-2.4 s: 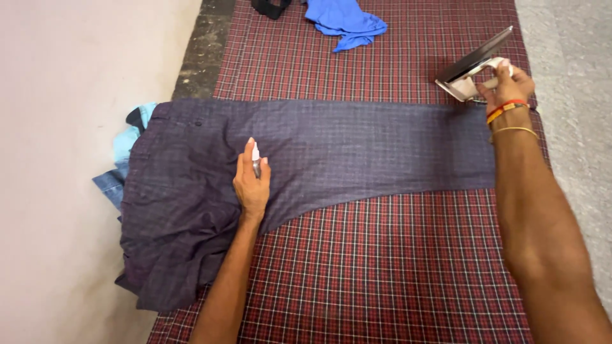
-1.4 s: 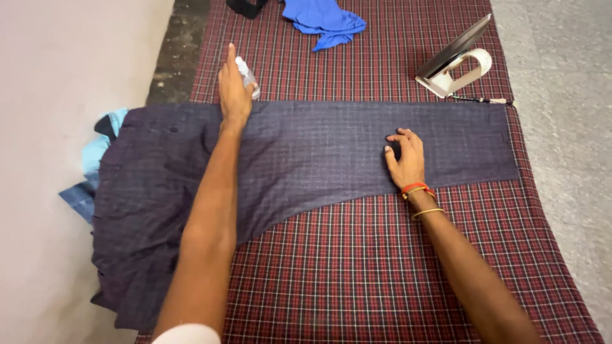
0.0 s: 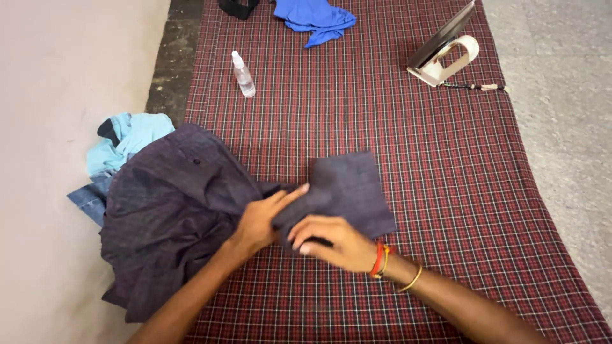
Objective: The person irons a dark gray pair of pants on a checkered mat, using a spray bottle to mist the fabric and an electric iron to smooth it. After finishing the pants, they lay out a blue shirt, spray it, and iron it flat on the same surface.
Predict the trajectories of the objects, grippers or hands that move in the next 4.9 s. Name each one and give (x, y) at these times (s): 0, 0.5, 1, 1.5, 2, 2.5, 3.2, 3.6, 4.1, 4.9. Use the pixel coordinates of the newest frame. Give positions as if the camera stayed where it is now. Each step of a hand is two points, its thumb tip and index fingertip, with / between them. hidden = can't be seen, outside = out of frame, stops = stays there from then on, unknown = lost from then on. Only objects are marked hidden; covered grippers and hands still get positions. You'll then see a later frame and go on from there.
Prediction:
dark gray pants: (206, 210) (124, 207) (150, 205) (149, 207) (158, 189) (152, 192) (132, 211) stops
royal blue shirt: (314, 17) (314, 17) (314, 17) (314, 17) (305, 6) (277, 47) (331, 194) (397, 278) (357, 257) (348, 161)
left hand: (298, 217)/(300, 183) (93, 173)/(95, 168) (137, 174)/(139, 188) (111, 159)/(124, 184) (115, 153)/(135, 173) (113, 155)/(133, 175) (322, 219)/(304, 197) (364, 322)/(351, 275) (259, 207)/(269, 209) (310, 197)/(306, 177)
right hand: (304, 249)/(299, 244) (341, 191)/(332, 189) (333, 165)/(327, 166) (330, 82)/(330, 78) (314, 65)/(314, 53) (331, 150)/(342, 151) outside (505, 319)/(505, 316) outside (525, 191)/(529, 181)

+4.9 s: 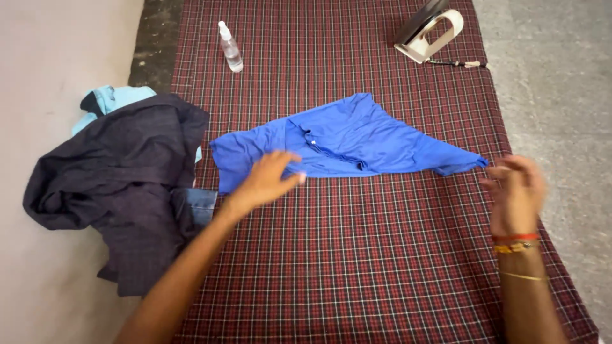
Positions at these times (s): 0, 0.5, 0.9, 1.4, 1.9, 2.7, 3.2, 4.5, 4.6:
royal blue shirt: (339, 141) (334, 142) (389, 181) (371, 185) (392, 183) (438, 209) (333, 50) (328, 148) (330, 149)
left hand: (302, 177)/(298, 159) (264, 192)/(262, 161) (210, 228)/(219, 214) (278, 234)/(285, 223) (324, 245)/(348, 198) (215, 145)/(224, 124) (50, 18)/outside (229, 246)/(242, 229) (222, 242)/(235, 228)
right hand: (505, 167)/(509, 158) (383, 150)/(387, 149) (535, 85)/(533, 79) (356, 230)/(342, 223) (385, 251)/(372, 255) (526, 147)/(530, 139) (571, 15)/(574, 5) (459, 192)/(462, 185) (472, 202)/(471, 198)

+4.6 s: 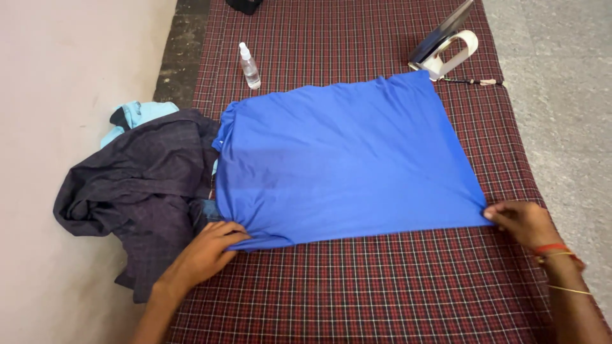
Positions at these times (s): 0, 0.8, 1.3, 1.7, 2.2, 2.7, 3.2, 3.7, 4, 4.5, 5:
royal blue shirt: (344, 161) (352, 192) (347, 198) (356, 217) (351, 221) (349, 222) (349, 221) (345, 211) (343, 201) (342, 193) (350, 192)
left hand: (236, 251)/(248, 237) (240, 113)/(233, 102) (239, 126)/(232, 129) (245, 159)/(230, 152) (260, 142)/(253, 139) (266, 145)/(258, 139) (267, 125)/(259, 130) (263, 86)/(260, 81) (272, 82)/(270, 63) (258, 115)/(249, 96) (246, 121)/(241, 116)
right hand: (490, 218)/(489, 214) (452, 119)/(456, 112) (451, 109)/(462, 113) (481, 158)/(496, 151) (352, 140)/(350, 136) (300, 125)/(305, 124) (300, 131)/(311, 130) (311, 98)/(312, 94) (304, 88)/(297, 74) (333, 89)/(325, 84) (447, 148)/(447, 145)

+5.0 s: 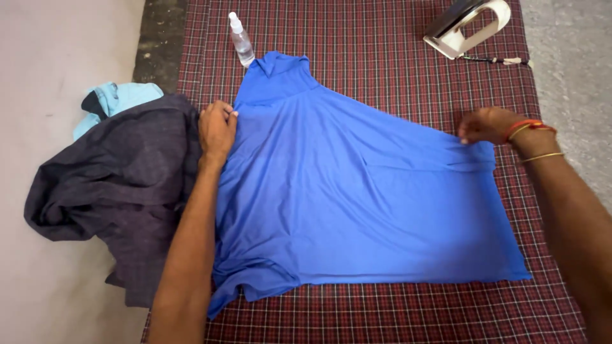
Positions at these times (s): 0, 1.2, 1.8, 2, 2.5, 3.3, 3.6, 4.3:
royal blue shirt: (354, 191) (354, 178) (360, 178) (357, 180) (358, 195) (354, 195) (357, 194) (355, 168)
left hand: (236, 114)/(229, 109) (212, 82)/(205, 84) (274, 241)/(263, 224) (265, 282)/(259, 261) (253, 292)/(255, 284) (230, 91)/(216, 85) (229, 105)/(224, 112) (208, 73)/(207, 77)
right hand: (462, 141)/(462, 137) (493, 80)/(500, 80) (486, 239)/(487, 223) (488, 277)/(484, 259) (504, 282)/(498, 271) (473, 83)/(473, 76) (463, 93)/(472, 85) (498, 75)/(500, 73)

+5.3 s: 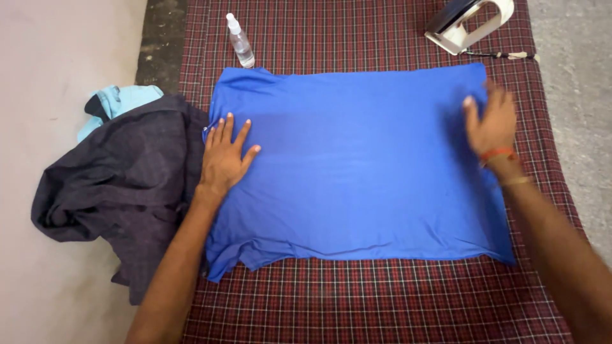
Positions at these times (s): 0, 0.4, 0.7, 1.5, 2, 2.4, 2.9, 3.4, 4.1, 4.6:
white electric iron: (468, 23) (474, 23) (489, 23) (411, 147) (393, 108) (389, 154) (387, 147) (386, 144) stops
small clear spray bottle: (240, 42) (240, 42) (240, 42) (240, 42) (240, 42) (240, 42) (246, 42) (246, 19) (240, 15) (240, 15)
left hand: (256, 147)/(246, 120) (246, 142)/(239, 117) (245, 140)/(239, 117) (244, 140)/(236, 117) (243, 139)/(237, 117) (237, 127)/(228, 110) (255, 38)/(232, 16) (255, 18)/(241, 7) (259, 44)/(257, 48) (262, 36)/(257, 20)
right hand: (468, 103)/(488, 86) (487, 33)/(501, 18) (499, 11)/(506, 14) (402, 120)/(426, 118) (381, 79)/(403, 74) (381, 131)/(403, 126) (378, 124)/(401, 121) stops

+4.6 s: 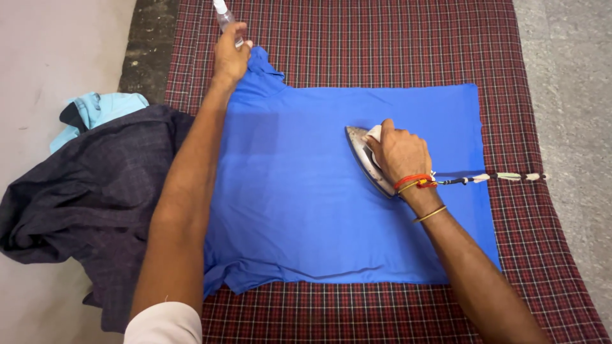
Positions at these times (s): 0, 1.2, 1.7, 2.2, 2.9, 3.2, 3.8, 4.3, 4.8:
left hand: (250, 42)/(245, 26) (280, 76)/(288, 64) (282, 48)/(278, 38) (252, 45)/(254, 40) (248, 44)/(238, 51) (245, 44)/(239, 48) (243, 53)/(251, 45) (276, 52)/(281, 51) (286, 63)/(283, 44)

